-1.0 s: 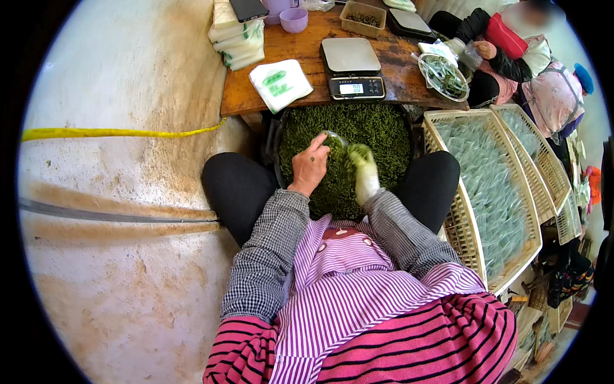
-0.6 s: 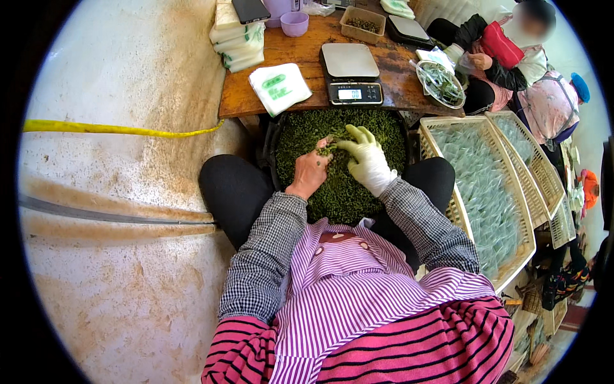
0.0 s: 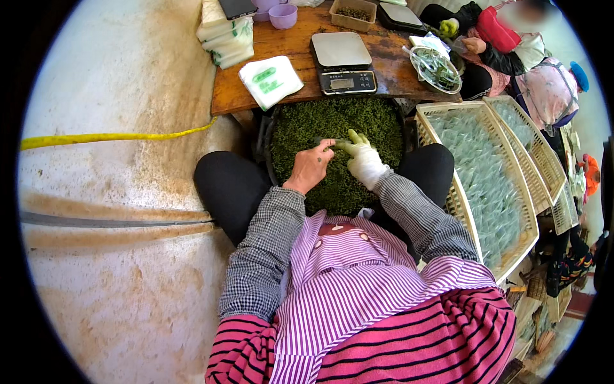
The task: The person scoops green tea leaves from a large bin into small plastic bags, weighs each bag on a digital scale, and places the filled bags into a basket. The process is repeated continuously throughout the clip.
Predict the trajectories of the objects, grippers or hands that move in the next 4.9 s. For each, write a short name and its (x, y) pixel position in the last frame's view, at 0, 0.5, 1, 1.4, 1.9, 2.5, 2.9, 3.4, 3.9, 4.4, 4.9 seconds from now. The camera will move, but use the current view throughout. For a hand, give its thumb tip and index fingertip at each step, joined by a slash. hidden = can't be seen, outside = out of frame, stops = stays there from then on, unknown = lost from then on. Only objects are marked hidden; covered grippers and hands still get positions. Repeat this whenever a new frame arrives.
small clear plastic bag of tea leaves: (337, 150) (331, 139) (335, 145) (336, 146) (342, 141) (341, 54) stops
left hand: (326, 158)/(329, 156) (321, 144)/(320, 143) (324, 155)/(324, 155) (328, 159)/(329, 157) (338, 159)/(339, 151) (332, 172)/(330, 167) (334, 173)/(330, 168) (331, 104)/(332, 103) (348, 76)/(348, 79) (347, 77)/(351, 77) (348, 77)/(355, 77)
right hand: (356, 161)/(341, 140) (315, 192)/(325, 170) (345, 140)/(342, 115) (350, 158)/(341, 145) (347, 134)/(343, 131) (372, 74)/(370, 62) (365, 150)/(364, 144) (366, 128)/(369, 124) (371, 117)/(373, 113) (339, 61)/(341, 54) (356, 82)/(357, 71)

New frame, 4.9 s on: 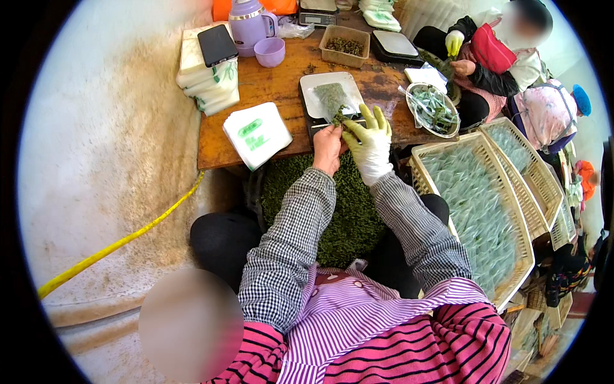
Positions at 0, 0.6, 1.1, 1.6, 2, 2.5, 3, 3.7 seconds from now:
left hand: (339, 125)/(348, 124) (343, 139)/(347, 141) (342, 198)/(346, 199) (325, 176)/(326, 172) (331, 148)/(334, 145) (337, 118)/(348, 127) (330, 177)/(332, 179) (334, 137)/(338, 139)
right hand: (348, 133)/(349, 120) (357, 126)/(352, 112) (358, 186)/(360, 182) (361, 167)/(358, 153) (342, 118)/(344, 111) (356, 134)/(358, 128) (358, 169)/(359, 161) (350, 137)/(349, 121)

